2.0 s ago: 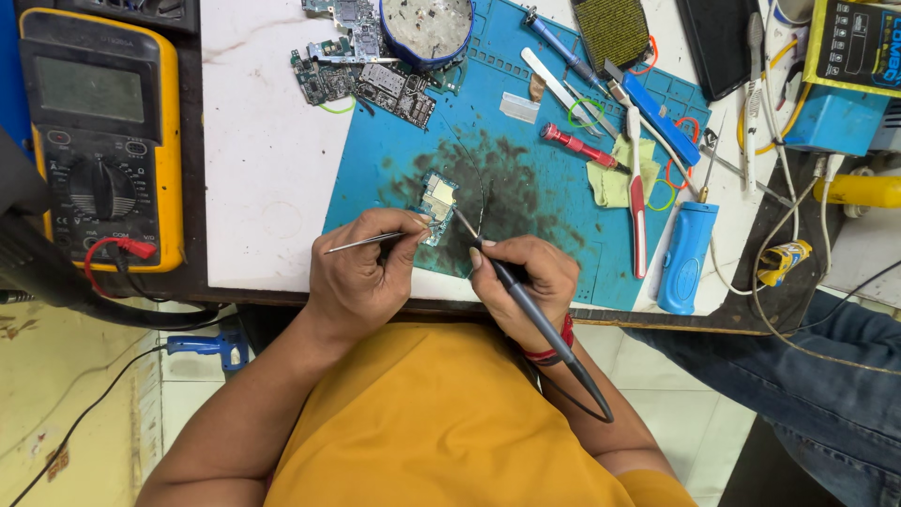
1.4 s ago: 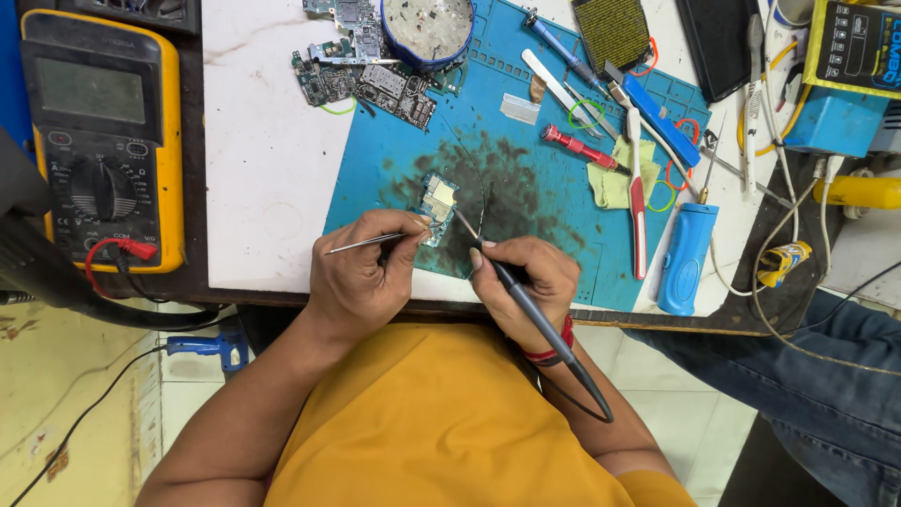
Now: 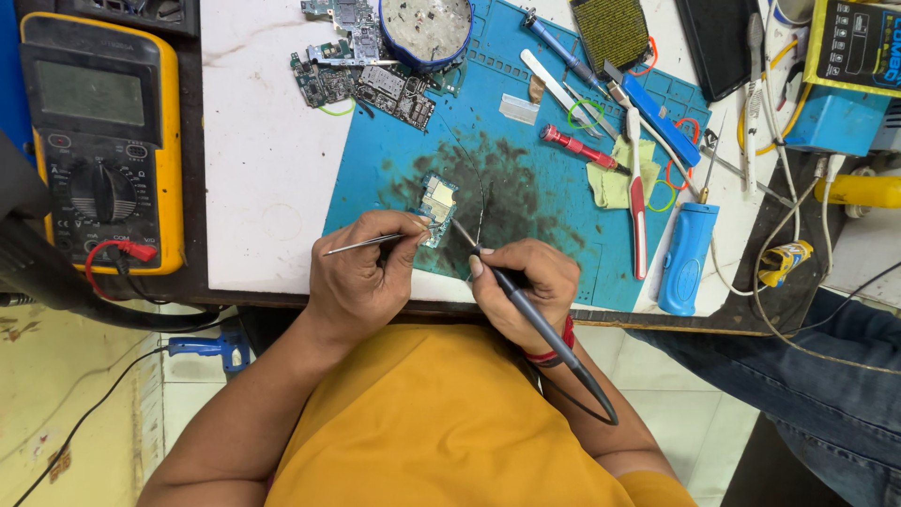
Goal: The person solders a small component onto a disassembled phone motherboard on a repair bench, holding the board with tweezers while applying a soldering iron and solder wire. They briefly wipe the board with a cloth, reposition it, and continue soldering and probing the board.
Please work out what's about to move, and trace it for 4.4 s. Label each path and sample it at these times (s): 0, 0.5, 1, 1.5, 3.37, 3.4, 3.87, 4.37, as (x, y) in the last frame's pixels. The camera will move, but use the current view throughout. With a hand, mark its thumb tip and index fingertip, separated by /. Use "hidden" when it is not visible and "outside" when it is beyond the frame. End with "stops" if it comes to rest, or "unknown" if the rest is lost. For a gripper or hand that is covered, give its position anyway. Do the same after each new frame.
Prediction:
grey soldering iron: (527, 308) (532, 316) (532, 326) (534, 332) hidden hidden outside outside
metal tweezers: (374, 242) (383, 247) (380, 262) (374, 281) (295, 401) (299, 397) (331, 305) (393, 182)
small blue phone motherboard: (436, 208) (441, 213) (440, 220) (430, 237) hidden hidden hidden (443, 212)
left hand: (424, 230)/(410, 225) (428, 233)/(415, 228) (428, 238)/(414, 233) (419, 244)/(405, 239) (380, 326)/(362, 318) (382, 325)/(364, 317) (363, 262)/(361, 259) (382, 185)/(360, 154)

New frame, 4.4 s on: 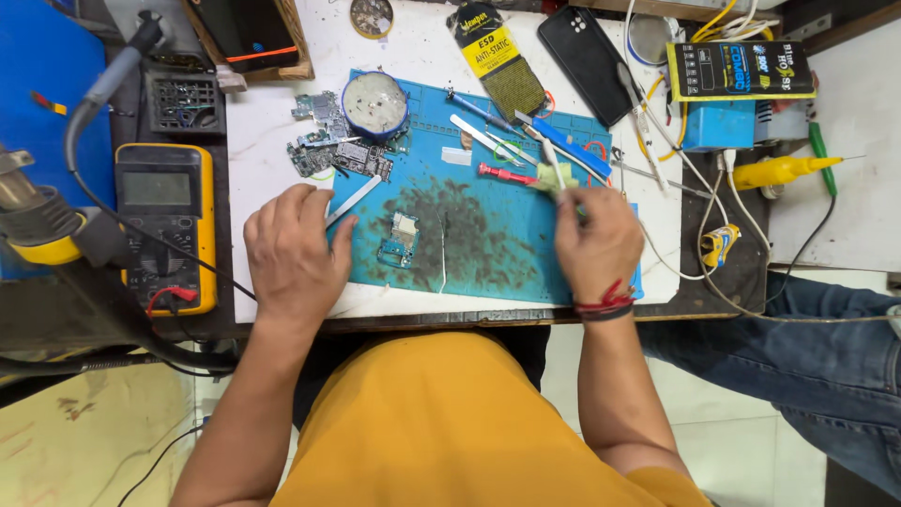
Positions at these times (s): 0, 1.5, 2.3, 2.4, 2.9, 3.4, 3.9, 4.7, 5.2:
metal tweezers: (346, 206) (324, 212) stops
light green cloth: (555, 179) (461, 267) (424, 253) (427, 251) (420, 231) (423, 230) (423, 227) (421, 230) (465, 185)
left hand: (352, 222)/(331, 199) (441, 262)/(444, 261) (419, 268)/(416, 219) (425, 269)/(420, 221) (416, 266)/(409, 215) (418, 264)/(412, 214) (418, 265)/(410, 216) (415, 262)/(407, 213) (418, 266)/(392, 203)
right hand: (567, 196)/(575, 195) (480, 263)/(474, 250) (434, 267)/(425, 254) (440, 266)/(431, 250) (442, 251)/(428, 234) (443, 259)/(427, 239) (442, 260)/(427, 240) (443, 252)/(422, 225) (638, 206)/(648, 195)

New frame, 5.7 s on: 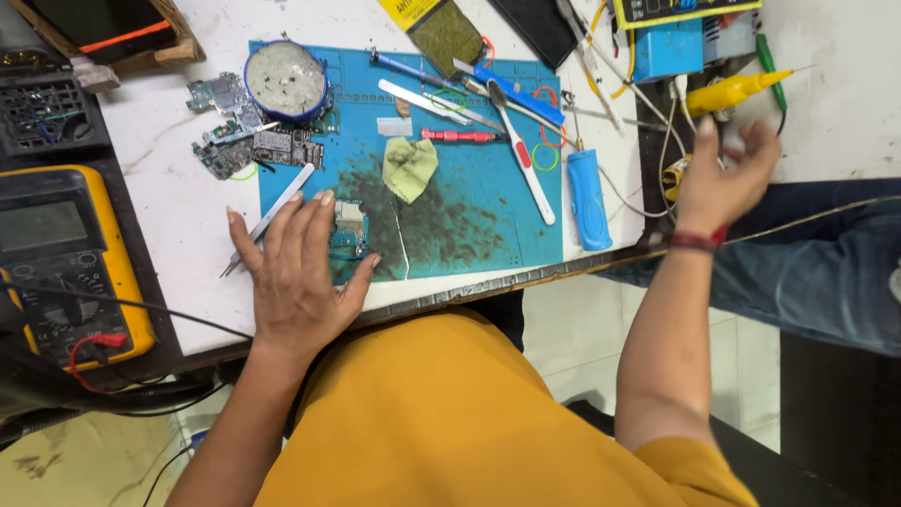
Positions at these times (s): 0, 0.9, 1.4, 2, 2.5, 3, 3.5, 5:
light green cloth: (408, 168) (408, 168) (408, 168) (408, 168) (408, 168) (408, 168) (363, 225) (358, 238)
yellow needle-tip squeeze bottle: (726, 93) (459, 232) (442, 226) (450, 202) outside (319, 15) stops
left hand: (371, 261)/(327, 202) (374, 255)/(332, 191) (374, 255)/(334, 190) (374, 253)/(334, 191) (364, 249)/(323, 193) (272, 207)/(234, 176) (372, 256)/(345, 207) (366, 253)/(342, 204)
right hand: (709, 112)/(764, 108) (457, 249)/(461, 209) (451, 240)/(447, 205) (446, 219)/(462, 180) outside (414, 140)/(426, 100) (397, 245)/(379, 230) (386, 251)/(365, 224)

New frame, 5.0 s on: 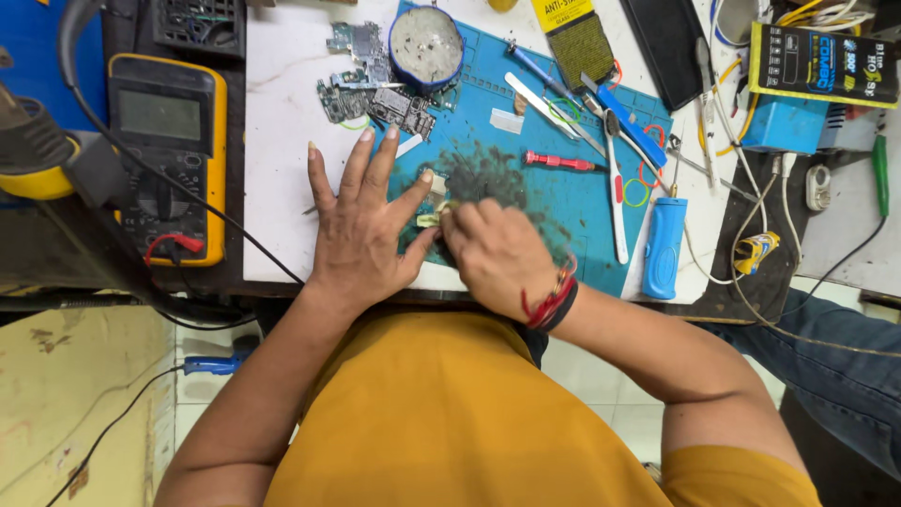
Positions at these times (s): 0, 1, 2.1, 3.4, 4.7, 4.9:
grey soldering iron: outside outside outside (643, 238) (554, 266) (549, 265)
metal tweezers: (360, 175) (360, 175) (360, 175) (360, 175) (297, 165) (351, 198)
light green cloth: (434, 217) (440, 220) (544, 108) stops
left hand: (434, 234)/(427, 180) (434, 241)/(422, 182) (162, 45)/(165, 15) (456, 308)/(459, 298) (324, 183)/(317, 169) (382, 204)/(377, 194)
right hand: (456, 238)/(445, 206) (463, 252)/(451, 233) (447, 289)/(443, 288) (636, 203)/(637, 197) (515, 226)/(524, 218) (506, 230)/(515, 214)

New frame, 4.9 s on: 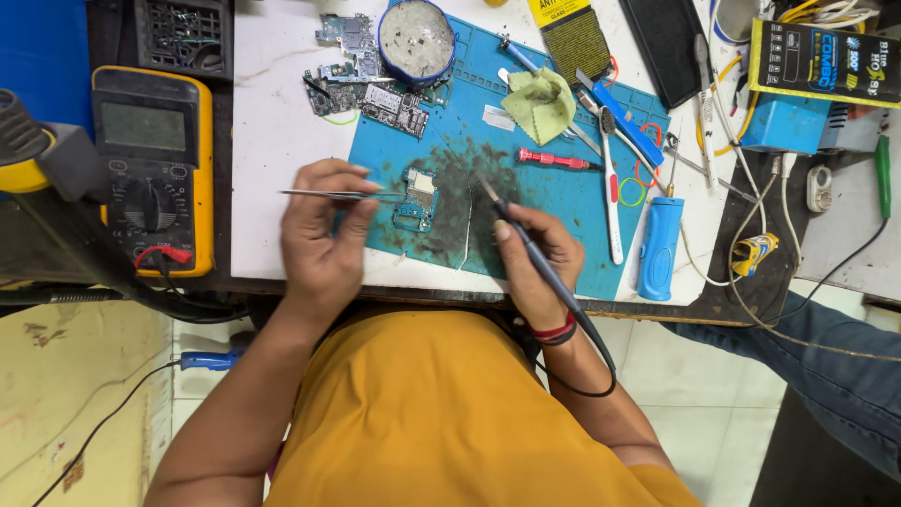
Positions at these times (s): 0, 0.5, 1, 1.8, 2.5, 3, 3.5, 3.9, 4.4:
grey soldering iron: (542, 265) (517, 278) (512, 278) stops
metal tweezers: (339, 194) (373, 201) stops
left hand: (374, 200)/(368, 191) (403, 199)/(398, 193) stops
right hand: (501, 229)/(510, 213) (466, 232)/(476, 231) (465, 235)/(474, 231) (464, 236)/(473, 232) (463, 236)/(472, 233) (464, 238)/(473, 237) stops

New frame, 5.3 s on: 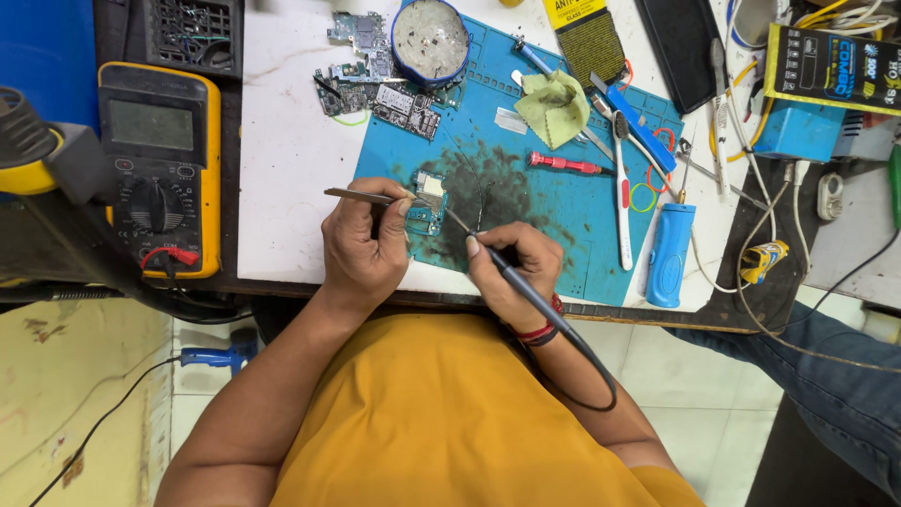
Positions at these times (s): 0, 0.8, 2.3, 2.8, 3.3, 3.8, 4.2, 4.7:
grey soldering iron: (522, 287) (475, 244) (542, 284) (640, 222) (548, 292) stops
metal tweezers: (377, 199) (309, 180) (381, 178) (381, 180) (386, 184) stops
small blue phone motherboard: (427, 204) (441, 182) (445, 189) stops
left hand: (404, 198)/(400, 194) (332, 176)/(327, 164) (415, 185)/(404, 178) (417, 186)/(405, 177) (419, 187)/(408, 178) (421, 192)/(410, 185) stops
right hand: (474, 241)/(483, 239) (454, 202)/(466, 174) (505, 238)/(510, 229) (611, 194)/(595, 185) (496, 244)/(502, 241) (487, 240)/(496, 239) stops

